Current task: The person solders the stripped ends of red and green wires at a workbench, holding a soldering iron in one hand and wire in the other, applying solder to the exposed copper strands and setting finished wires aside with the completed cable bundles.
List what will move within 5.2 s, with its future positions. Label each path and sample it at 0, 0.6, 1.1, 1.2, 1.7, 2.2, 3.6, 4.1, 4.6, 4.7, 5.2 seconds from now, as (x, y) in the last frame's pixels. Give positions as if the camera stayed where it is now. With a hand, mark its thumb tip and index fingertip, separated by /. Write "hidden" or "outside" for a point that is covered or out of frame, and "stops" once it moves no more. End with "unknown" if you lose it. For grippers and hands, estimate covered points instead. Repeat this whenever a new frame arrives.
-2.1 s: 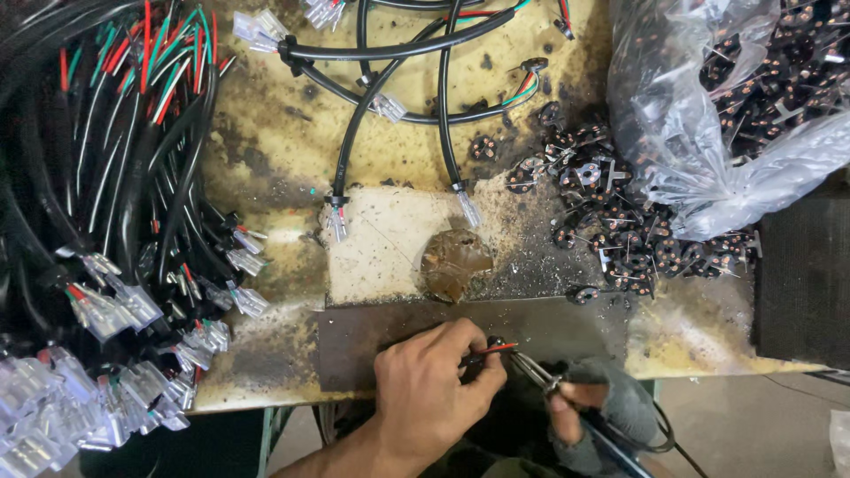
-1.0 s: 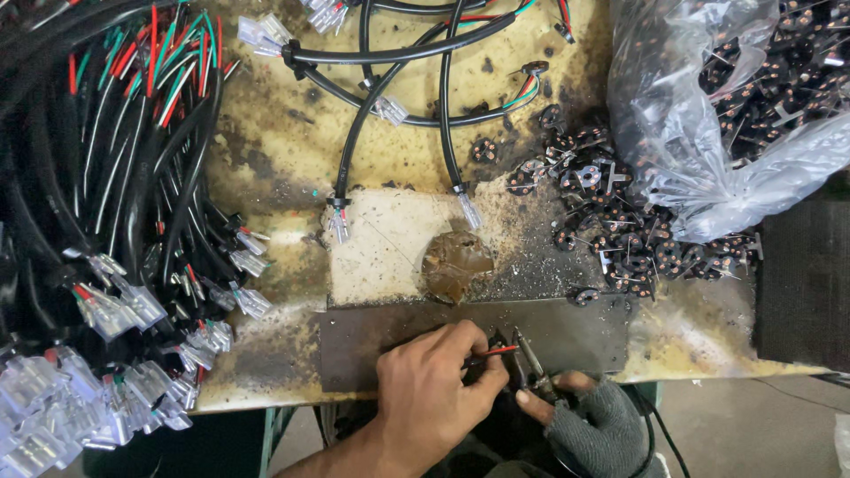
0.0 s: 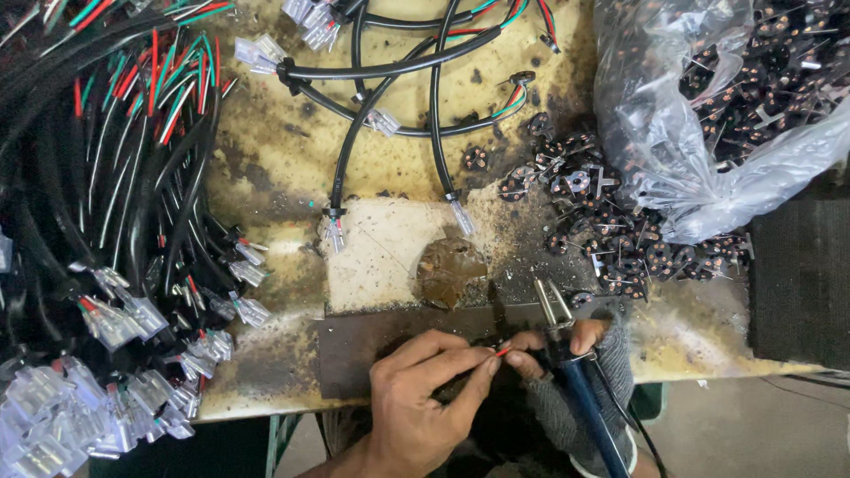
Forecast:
soldering iron with blue handle: (574, 374) (563, 377) (530, 378) (528, 377) (538, 384) (556, 427) (568, 434) (561, 437) (566, 433) (561, 436) (571, 431)
black cable with red and green wires: (486, 356) (416, 330) (460, 352) (467, 349) (468, 359) (465, 363) (456, 366) stops
small round black switch: (497, 345) (445, 321) (475, 344) (477, 345) (476, 349) (482, 350) (474, 354) stops
left hand: (489, 363)/(485, 351) (431, 311)/(414, 329) (468, 355)/(458, 367) (467, 361)/(461, 364) (470, 368)/(454, 368) (481, 358)/(463, 362) (474, 367)/(454, 367) stops
right hand: (513, 351)/(561, 338) (504, 360)/(553, 344) (515, 359)/(522, 343) (531, 348)/(509, 351) (533, 347)/(527, 349) (528, 405)/(540, 381) (534, 411)/(539, 404) (533, 407)/(542, 436) (518, 410)/(518, 398) (529, 399)/(534, 378) (529, 409)/(539, 425)

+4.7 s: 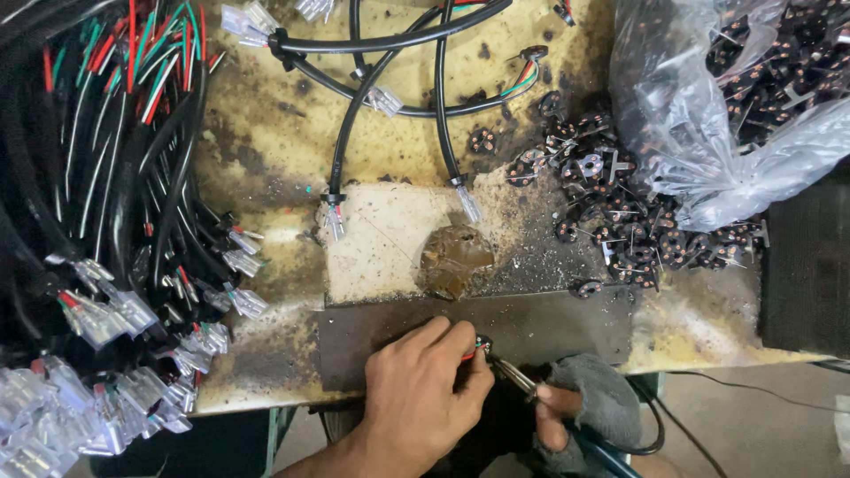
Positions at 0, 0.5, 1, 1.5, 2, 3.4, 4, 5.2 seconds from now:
soldering iron with blue handle: (571, 425) (577, 419) (568, 423) (579, 419) (576, 417) (567, 341) (595, 367) (562, 373)
black cable with red and green wires: (467, 356) (467, 356) (467, 356) (468, 356) (467, 356) (474, 356) (485, 361) (487, 353)
left hand: (482, 354)/(462, 355) (483, 357)/(465, 355) (482, 358)/(466, 355) (483, 358)/(465, 357) (480, 356)/(463, 355) (487, 358)/(471, 354) (495, 359)/(483, 356) (494, 362)/(472, 349)
right hand: (538, 388)/(543, 367) (535, 397)/(544, 413) (533, 412)/(537, 391) (541, 390)/(552, 419) (543, 386)/(557, 413) (602, 381)/(590, 358) (554, 350)/(597, 328) (566, 348)/(542, 334)

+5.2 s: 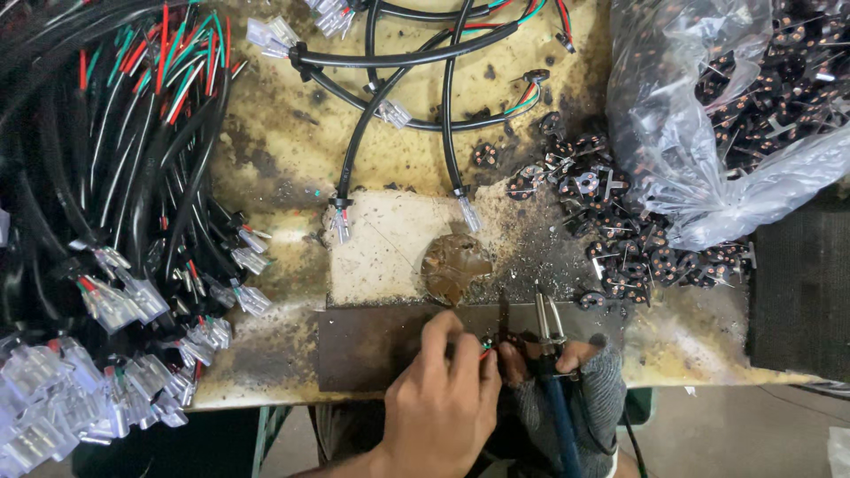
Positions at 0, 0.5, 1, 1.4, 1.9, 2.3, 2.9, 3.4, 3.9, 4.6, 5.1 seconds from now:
soldering iron with blue handle: (555, 382) (574, 346) (562, 357) (582, 369) (584, 363) (577, 358) (565, 365) (564, 359) (580, 368) (573, 387) (542, 410)
black cable with red and green wires: (482, 356) outside outside outside outside outside outside outside hidden hidden hidden
black cable with red and green wires: hidden hidden outside (498, 375) (475, 351) (495, 341) (447, 361) (490, 360) (410, 320) (450, 377) (458, 366)
small round black switch: (491, 344) outside outside outside outside outside outside outside outside hidden hidden
small round black switch: hidden (505, 332) (505, 332) (505, 332) (505, 332) (505, 332) (505, 332) (505, 332) (505, 332) (488, 345) (489, 344)
left hand: (489, 364)/(467, 350) (377, 188)/(401, 78) (91, 215)/(84, 158) (502, 401)/(468, 396) (492, 356)/(491, 339) (491, 366)/(486, 353) (479, 354)/(473, 346) (483, 368)/(481, 360) (432, 301)/(420, 301) (478, 364)/(472, 351) (485, 363)/(471, 355)
right hand: (560, 358)/(536, 344) (549, 330)/(555, 311) (524, 354)/(563, 330) (534, 352)/(587, 332) (518, 348)/(567, 326) (515, 348)/(568, 321) (506, 357)/(553, 330) (516, 341)/(563, 320) (562, 328)/(517, 320) (535, 389)/(571, 355) (526, 425)/(537, 403)

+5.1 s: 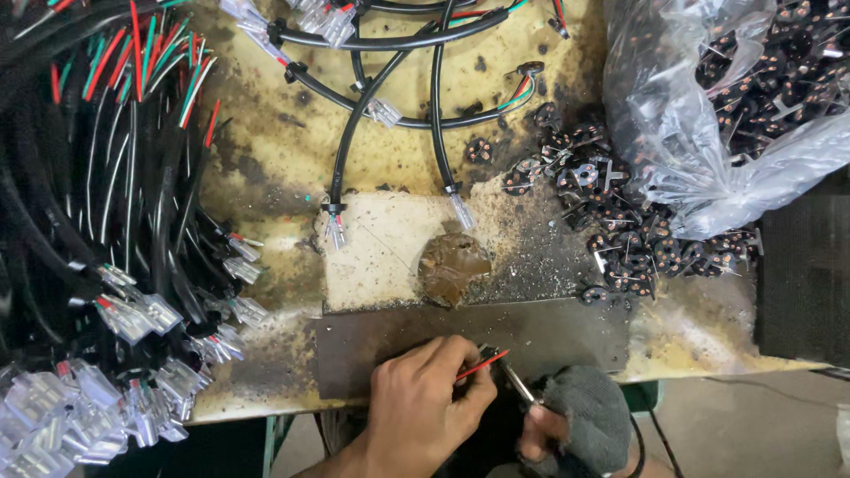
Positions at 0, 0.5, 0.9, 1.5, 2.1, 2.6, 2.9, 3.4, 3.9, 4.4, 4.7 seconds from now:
soldering iron with blue handle: (545, 418) (566, 424) (567, 429) (574, 426) (583, 426) (565, 427) (590, 414) (540, 388) (540, 387) (566, 368) (567, 371)
black cable with red and green wires: (458, 377) (466, 368) (466, 369) (467, 366) (468, 366) (467, 365) (467, 365) (468, 363) (469, 363) (474, 363) (459, 368)
left hand: (486, 373)/(471, 365) (491, 367)/(469, 366) (491, 370)/(467, 366) (493, 367)/(469, 362) (494, 366)/(469, 363) (493, 363)/(469, 360) (492, 362)/(467, 362) (495, 362)/(468, 362) (493, 363)/(470, 361) (498, 365)/(477, 354) (491, 367)/(483, 349)
right hand: (529, 433)/(539, 411) (552, 403)/(563, 381) (542, 423)/(547, 417) (553, 407)/(560, 402) (560, 399)/(566, 423) (550, 423)/(561, 398) (574, 383)/(587, 366) (510, 403)/(528, 382) (521, 410)/(516, 395) (521, 372)/(544, 350) (516, 363)/(558, 341)

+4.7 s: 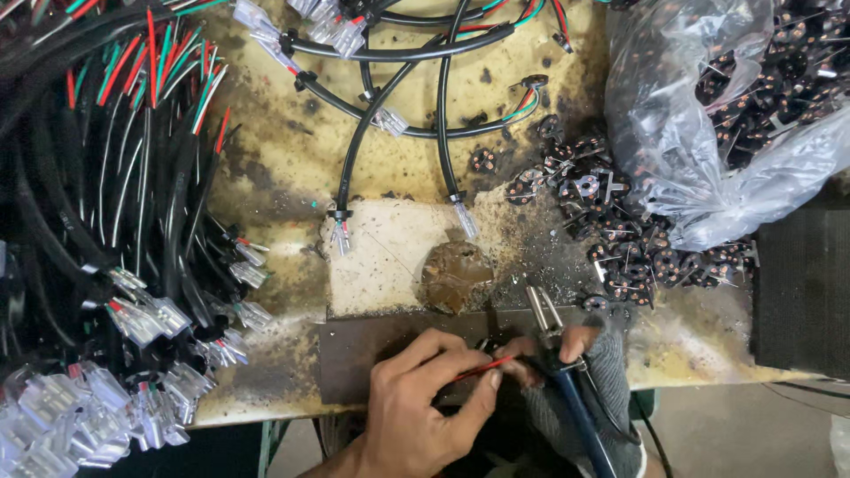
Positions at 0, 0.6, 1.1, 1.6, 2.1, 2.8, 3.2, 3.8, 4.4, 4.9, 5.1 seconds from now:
soldering iron with blue handle: (564, 381) (560, 381) (565, 387) (536, 384) (542, 390) (568, 434) (577, 437) (575, 440) (571, 439) (580, 433) (549, 420)
black cable with red and green wires: (458, 377) (485, 362) (443, 369) (492, 379) (479, 378) (475, 375) stops
small round black switch: (489, 348) (485, 372) (482, 392) (477, 357) (482, 359) (490, 363) stops
left hand: (490, 376)/(482, 358) (483, 365)/(476, 355) (468, 354)/(448, 362) (492, 386)/(486, 371) (478, 376)/(465, 370) (490, 381)/(471, 379) (491, 381)/(469, 378) (488, 381)/(468, 374) stops
right hand: (514, 372)/(556, 351) (505, 363)/(548, 346) (503, 392)/(555, 356) (546, 350)/(536, 356) (548, 340)/(535, 352) (541, 429)/(554, 411) (559, 428)/(560, 416) (560, 421)/(567, 441) (538, 411)/(544, 417) (560, 417)/(569, 401) (540, 407)/(556, 405)

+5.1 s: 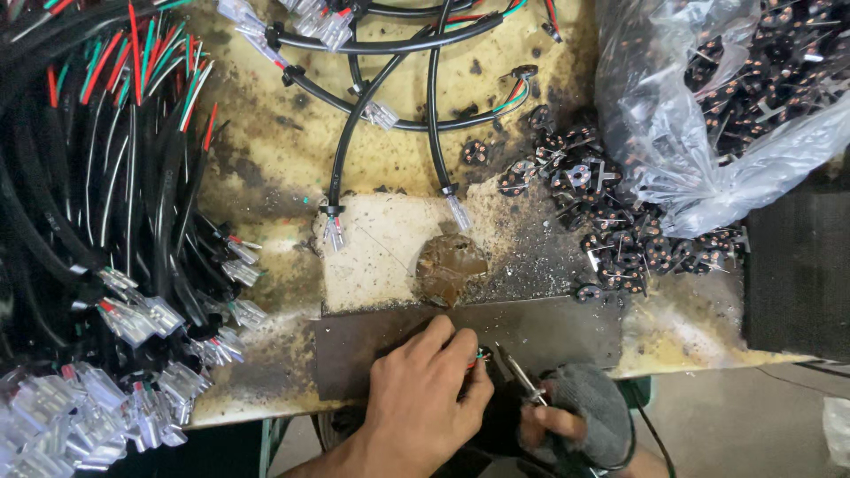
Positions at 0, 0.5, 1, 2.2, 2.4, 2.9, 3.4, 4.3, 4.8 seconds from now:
soldering iron with blue handle: (545, 409) (609, 268) (611, 348) (564, 322) (630, 311) (567, 355) (553, 362) (555, 353) (581, 350)
black cable with red and green wires: (471, 362) (474, 355) (477, 348) (478, 358) (487, 349) (479, 352) (438, 366) (415, 66) (415, 66)
black cable with red and green wires: hidden hidden hidden hidden hidden hidden hidden (90, 161) outside
small round black switch: (483, 353) (485, 352) (488, 349) (496, 347) (497, 346) (497, 341) (492, 339) hidden hidden
left hand: (482, 371)/(463, 362) (482, 365)/(463, 359) (485, 361)/(466, 354) (490, 362)/(471, 354) (495, 354)/(478, 348) (492, 358)/(475, 355) (480, 362)/(446, 340) (113, 240)/(84, 285) (9, 281)/(47, 257)
right hand: (536, 397)/(551, 394) (574, 254)/(598, 240) (602, 321)/(600, 321) (600, 311)/(587, 313) (660, 266)/(628, 275) (516, 350)/(564, 330) (512, 343)/(553, 335) (549, 319)/(566, 318) (535, 330)/(578, 315)

